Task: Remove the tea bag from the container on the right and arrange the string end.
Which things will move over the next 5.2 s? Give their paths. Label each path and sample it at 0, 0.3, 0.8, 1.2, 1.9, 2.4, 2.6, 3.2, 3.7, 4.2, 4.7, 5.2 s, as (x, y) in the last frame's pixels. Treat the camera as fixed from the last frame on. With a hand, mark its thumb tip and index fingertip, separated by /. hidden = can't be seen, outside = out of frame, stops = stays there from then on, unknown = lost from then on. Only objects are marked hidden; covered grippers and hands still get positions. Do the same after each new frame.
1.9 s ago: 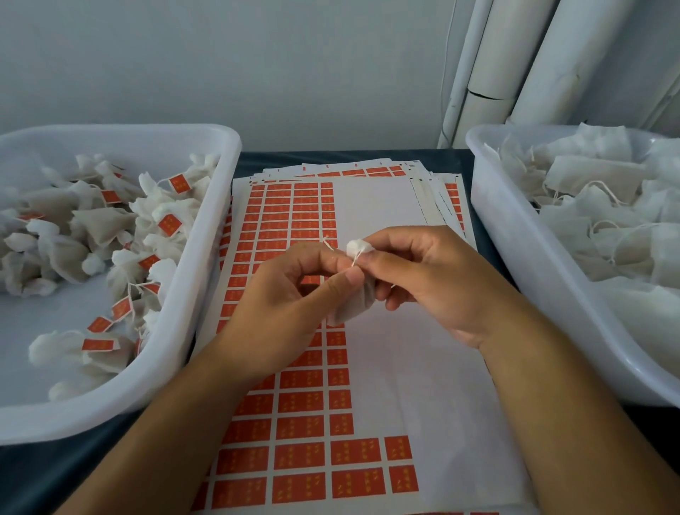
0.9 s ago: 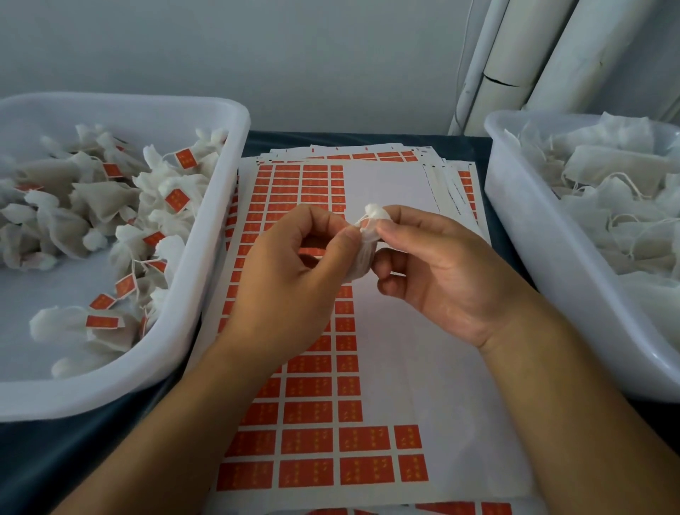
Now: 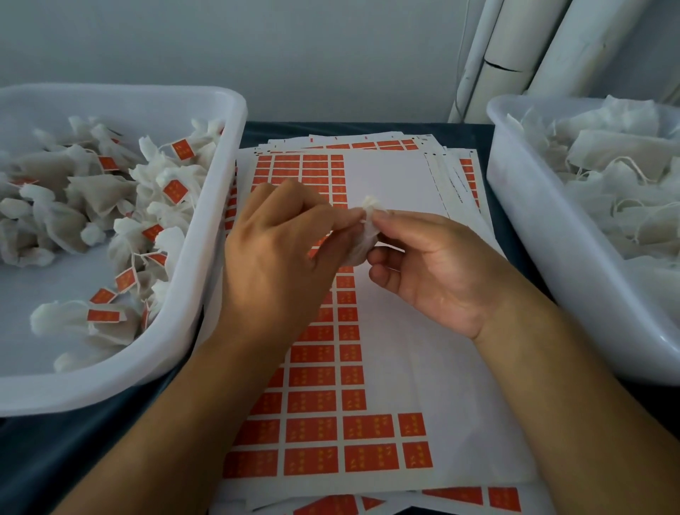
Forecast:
white drawstring tea bag: (363, 236) (367, 232) (367, 223) (370, 220) (374, 217) (367, 254) (368, 253) (382, 254) (393, 245) (409, 243) (400, 250) (413, 297)
left hand: (350, 218)/(344, 210) (351, 214)/(341, 215) (351, 237)/(341, 248) (336, 266)/(332, 279) (371, 225)/(379, 252) (326, 230)/(339, 246) (328, 230)/(336, 245) (334, 229)/(339, 244) (323, 228)/(321, 236) (319, 223)/(315, 231) (315, 228)/(320, 233) (289, 201)/(308, 216)
right hand: (371, 213)/(352, 225) (371, 210)/(354, 227) (359, 217)/(363, 209) (370, 205)/(371, 198) (369, 204)/(368, 201) (361, 239)/(348, 218) (353, 255)/(345, 219) (344, 254)/(346, 221) (349, 266)/(356, 216) (369, 242)/(372, 197) (370, 241)/(372, 205) (383, 279)/(380, 256)

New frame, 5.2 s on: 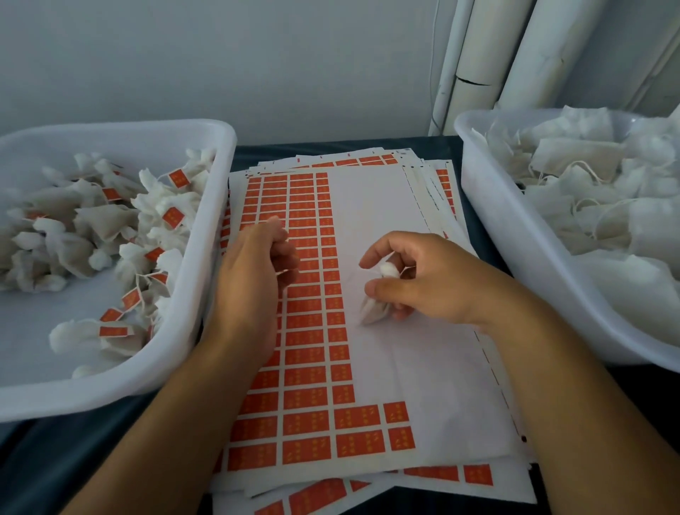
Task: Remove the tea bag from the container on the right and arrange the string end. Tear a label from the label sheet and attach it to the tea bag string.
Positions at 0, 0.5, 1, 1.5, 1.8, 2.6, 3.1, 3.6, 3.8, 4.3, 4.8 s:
white drawstring tea bag: (378, 297) (393, 315) stops
red label with white border: (387, 440) (387, 440) (387, 440) (387, 440) (387, 440) (394, 425) (409, 429) (399, 424) (412, 437) (382, 409) (349, 346)
sheet of red labels: (341, 287) (341, 287) (341, 287) (330, 284) (329, 276) (340, 287) (343, 287) (343, 286) (343, 287) (341, 283) (346, 275)
left hand: (273, 220)/(290, 232) (423, 457)/(414, 393) (404, 453)/(391, 423) (382, 404)/(373, 406) (397, 403)/(380, 348) (406, 413)/(399, 403) (405, 408)/(401, 417) (393, 393)/(390, 411) (417, 412)/(399, 414) (373, 373)/(373, 394) (333, 304)/(338, 335)
right hand: (362, 285)/(358, 264) (420, 312)/(427, 271) (491, 377)/(498, 315) (426, 408)/(413, 376) (410, 375)/(406, 365) (413, 405)/(412, 403) (416, 406)/(415, 404) (423, 409)/(422, 408) (422, 411)/(421, 410) (432, 415)/(427, 409) (469, 490)/(416, 436)

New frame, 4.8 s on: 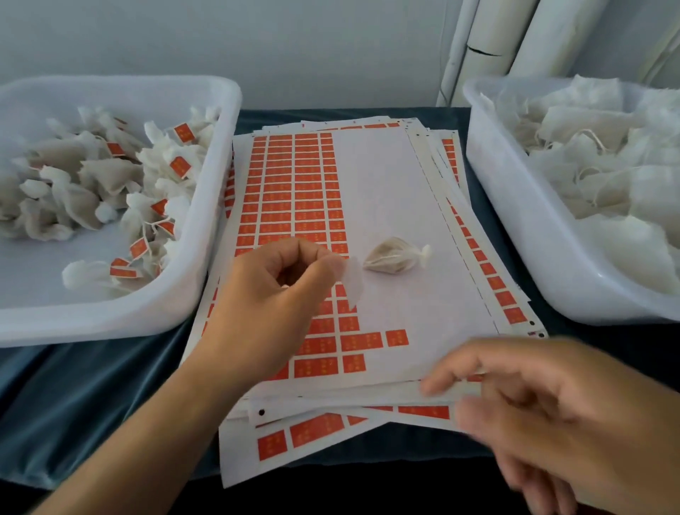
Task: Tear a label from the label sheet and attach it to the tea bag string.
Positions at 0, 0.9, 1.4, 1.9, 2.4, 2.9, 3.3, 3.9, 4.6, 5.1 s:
white drawstring tea bag: (394, 256) (396, 256) (413, 251) (416, 260) (399, 247) (372, 254) stops
red label with white border: (353, 278) (416, 152) (419, 155) (417, 156) (415, 151) (404, 154) (383, 184) (375, 192) (369, 200) (371, 190)
left hand: (337, 249)/(341, 279) (413, 274)/(413, 238) (453, 294)/(442, 226) (413, 281)/(437, 260) (394, 212)/(415, 202) (380, 199)/(361, 185) (373, 208)/(390, 182) (381, 209)/(399, 174) (377, 213)/(379, 155) (386, 211)/(376, 151)
right hand: (461, 393)/(412, 363) (422, 156)/(419, 161) (427, 154)/(421, 160) (427, 156)/(421, 159) (426, 160)/(421, 157) (421, 158)/(420, 141) (394, 187)/(398, 169) (379, 200)/(386, 180) (374, 199)/(374, 172) (376, 190)/(378, 186)

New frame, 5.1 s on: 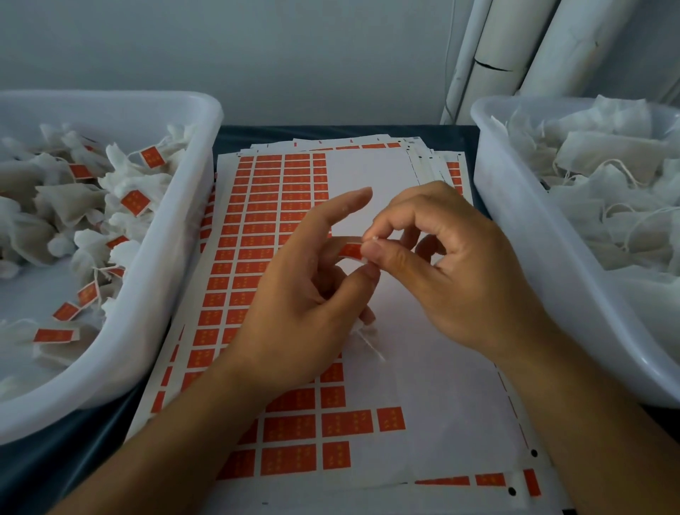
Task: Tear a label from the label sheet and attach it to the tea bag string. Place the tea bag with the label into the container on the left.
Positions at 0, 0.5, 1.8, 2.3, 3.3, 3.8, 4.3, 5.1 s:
white drawstring tea bag: (359, 324) (339, 282) (322, 262) (312, 263) (338, 249) outside (55, 345) (55, 345)
red label with white border: (357, 252) (386, 224) (371, 215) (372, 226) (362, 146) (32, 146) (21, 338) (21, 338)
left hand: (379, 263)/(368, 189) (382, 257)/(370, 203) (358, 226)/(347, 217) (355, 225)/(351, 240) (374, 249)/(337, 204) (331, 260)/(324, 269) (353, 249)/(340, 225) (353, 249)/(336, 217)
right hand: (367, 241)/(369, 235) (392, 207)/(391, 196) (374, 217)/(387, 172) (386, 218)/(394, 166) (342, 136)/(334, 145) outside (109, 80)/(138, 101) (595, 185)/(567, 186)

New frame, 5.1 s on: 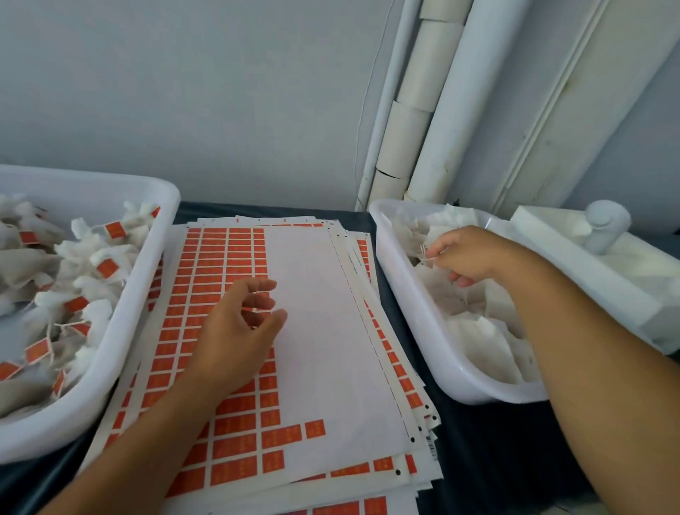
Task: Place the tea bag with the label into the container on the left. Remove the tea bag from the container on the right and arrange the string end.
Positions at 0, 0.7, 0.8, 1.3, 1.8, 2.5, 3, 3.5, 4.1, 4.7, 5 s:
white drawstring tea bag: (444, 251) (441, 210) (437, 200) (283, 285) (253, 289) (274, 315) (276, 310) (289, 315) (264, 306) (248, 276) (260, 289)
left hand: (286, 305)/(274, 281) (286, 301)/(273, 277) (282, 294)/(271, 274) (280, 283)/(262, 242) (259, 287)/(254, 280) (309, 320)/(284, 288) (291, 317)/(286, 312) (312, 334)/(299, 300) (265, 285)/(293, 306) (237, 259)/(270, 285) (291, 315)/(271, 324)
right hand: (441, 262)/(426, 262) (450, 189)/(452, 187) (449, 167)/(449, 173) (266, 257)/(269, 247) (281, 263)/(274, 275) (303, 265)/(303, 285) (334, 236)/(330, 244) (320, 241)/(315, 249) (263, 290)/(258, 300) (281, 285)/(277, 295) (292, 268)/(288, 279)

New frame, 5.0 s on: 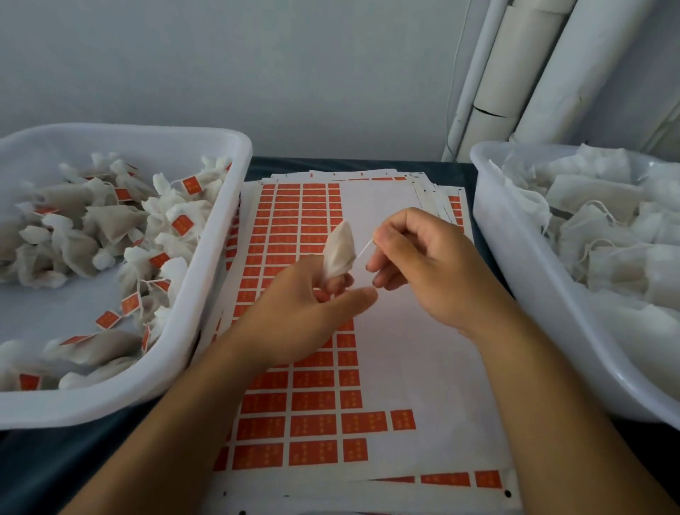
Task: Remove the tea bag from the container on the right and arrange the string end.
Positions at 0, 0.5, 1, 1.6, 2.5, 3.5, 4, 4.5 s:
white drawstring tea bag: (338, 253) (358, 286) (364, 281) (348, 291) (358, 277) (366, 264) (366, 270) (369, 278)
left hand: (374, 285)/(349, 293) (378, 275)/(364, 314) (344, 264)/(376, 313) (322, 256)/(347, 292) (308, 238)/(352, 273) (354, 245)/(357, 253) (355, 245)/(358, 254) (352, 258)/(351, 242)
right hand: (377, 227)/(371, 242) (356, 254)/(357, 271) (355, 255)/(354, 251) (348, 271)/(342, 273) (342, 287)/(334, 259) (366, 237)/(353, 245) (373, 246)/(350, 260) (369, 249)/(354, 265)

